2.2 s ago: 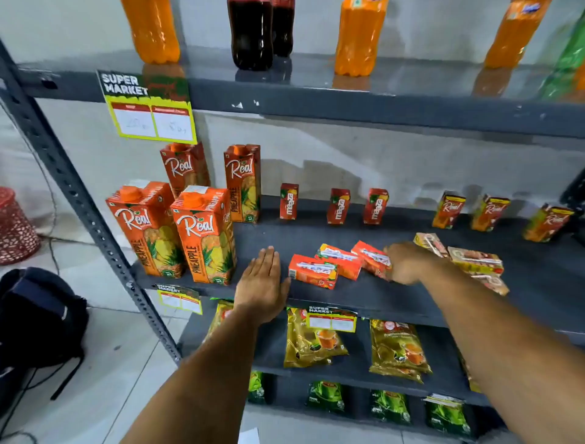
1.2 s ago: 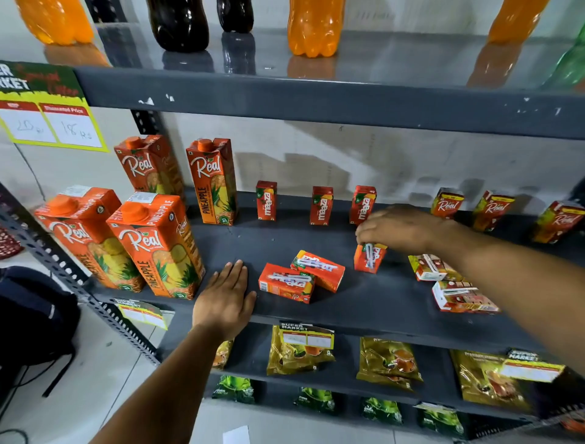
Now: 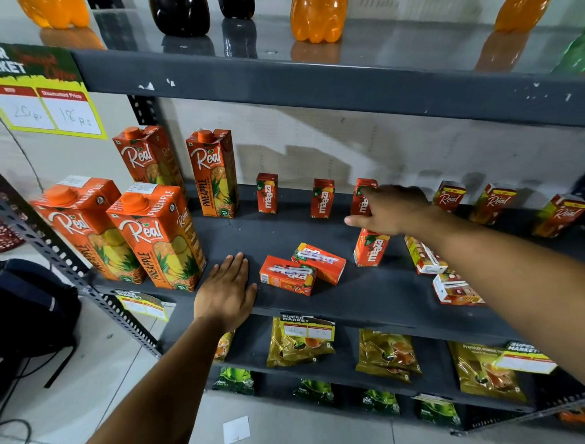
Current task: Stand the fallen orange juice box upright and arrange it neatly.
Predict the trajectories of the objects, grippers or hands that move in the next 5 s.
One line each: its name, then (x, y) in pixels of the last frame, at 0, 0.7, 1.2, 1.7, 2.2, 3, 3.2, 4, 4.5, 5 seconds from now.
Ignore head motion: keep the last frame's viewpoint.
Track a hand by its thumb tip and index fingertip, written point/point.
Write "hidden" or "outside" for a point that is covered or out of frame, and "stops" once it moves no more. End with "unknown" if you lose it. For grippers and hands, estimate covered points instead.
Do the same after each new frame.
small orange Maaza juice box: (371, 247) (344, 248) stops
small orange Maaza juice box: (320, 262) (310, 258) (311, 230) (329, 239) (325, 245) stops
small orange Maaza juice box: (288, 275) (288, 275) (288, 275) (288, 275) (288, 275) (288, 275) (288, 275) (285, 247) (282, 247) (278, 247)
right hand: (345, 221)/(367, 201) (324, 274)/(325, 258) (304, 251)/(323, 228) (304, 248)/(344, 242) (303, 219)/(332, 210) (331, 238)/(296, 221) (303, 301)/(298, 257) (295, 220)/(283, 223) (286, 237)/(274, 221) (252, 223)/(284, 211)

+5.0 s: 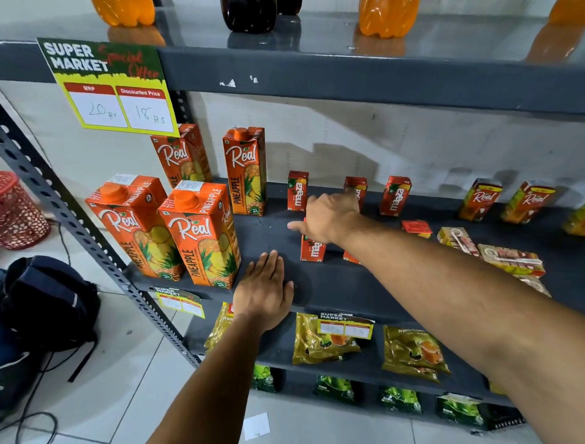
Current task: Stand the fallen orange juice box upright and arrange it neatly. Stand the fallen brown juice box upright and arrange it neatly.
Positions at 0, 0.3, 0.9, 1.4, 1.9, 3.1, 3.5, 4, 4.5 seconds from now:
small brown Real juice box: (512, 260) (512, 260) (512, 260) (511, 260) outside outside outside stops
small brown Real juice box: (535, 286) (535, 286) (535, 286) (535, 286) (535, 286) (535, 286) (515, 291) (540, 251) (531, 259)
left hand: (290, 279)/(277, 254) (291, 281)/(278, 258) (476, 302)/(448, 269) (468, 298)/(442, 267) stops
right hand: (290, 221)/(320, 208) (362, 236)/(367, 213) (575, 306)/(570, 276) (536, 276)/(527, 249) outside (573, 241)/(565, 214) (536, 309)/(515, 278) (520, 267)/(547, 264) (505, 273)/(556, 254)

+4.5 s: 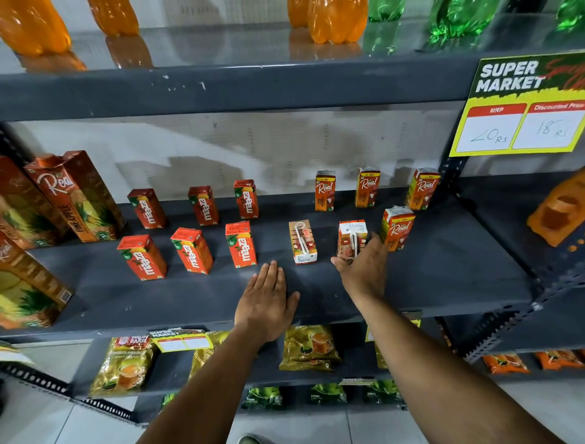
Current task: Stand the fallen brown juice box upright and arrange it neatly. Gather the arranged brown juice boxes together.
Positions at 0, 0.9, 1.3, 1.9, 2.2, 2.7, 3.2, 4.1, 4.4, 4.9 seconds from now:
small brown Real juice box: (303, 241) (303, 241) (303, 241) (319, 256) (401, 278) (442, 235) (441, 233) (439, 228) stops
left hand: (296, 289)/(280, 262) (296, 289)/(279, 263) (296, 290)/(279, 263) (296, 290)/(280, 263) (297, 291)/(279, 264) (296, 291)/(279, 263) (298, 290)/(279, 264) (296, 290)/(279, 263) (297, 290)/(280, 263) (356, 260)/(328, 222)
right hand: (334, 258)/(374, 232) (361, 228)/(351, 216) (336, 235)/(320, 207) (323, 274)/(333, 269) (425, 299)/(422, 272) (440, 228)/(433, 215) (454, 226)/(440, 212) (477, 195)/(484, 193) (476, 258)/(484, 236) (446, 259)/(445, 223)

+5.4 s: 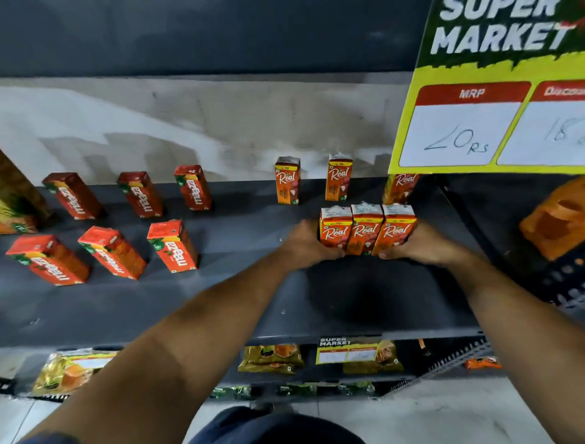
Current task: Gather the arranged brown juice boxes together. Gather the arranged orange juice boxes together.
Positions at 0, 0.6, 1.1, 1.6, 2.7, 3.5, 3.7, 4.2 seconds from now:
small orange Maaza juice box: (173, 245) (173, 245) (173, 245) (173, 245) (173, 245) (151, 252) (139, 265) (117, 296)
small orange Maaza juice box: (112, 253) (112, 253) (112, 253) (112, 253) (112, 253) (124, 254) (111, 263) (88, 297)
small orange Maaza juice box: (48, 259) (48, 259) (48, 259) (48, 259) (48, 259) (88, 252) (73, 261) (47, 297)
small brown Real juice box: (364, 230) (371, 252) (384, 291) (385, 291) (356, 313) hidden hidden hidden
small brown Real juice box: (335, 229) (340, 250) (347, 285) (345, 283) (353, 296) stops
small brown Real juice box: (394, 230) (403, 251) (421, 291) (422, 294) (388, 317) hidden hidden hidden
left hand: (344, 258)/(334, 228) (363, 286)/(343, 253) (367, 321)/(353, 289) (367, 321)/(349, 281) (37, 289)/outside (105, 281)/(117, 250) (95, 288)/(106, 258) (71, 329)/(82, 292)
right hand: (382, 263)/(375, 223) (374, 291)/(380, 254) (387, 323)/(390, 287) (388, 324)/(390, 289) (185, 323)/(190, 258) (134, 280)/(144, 253) (121, 299)/(127, 266) (99, 331)/(101, 301)

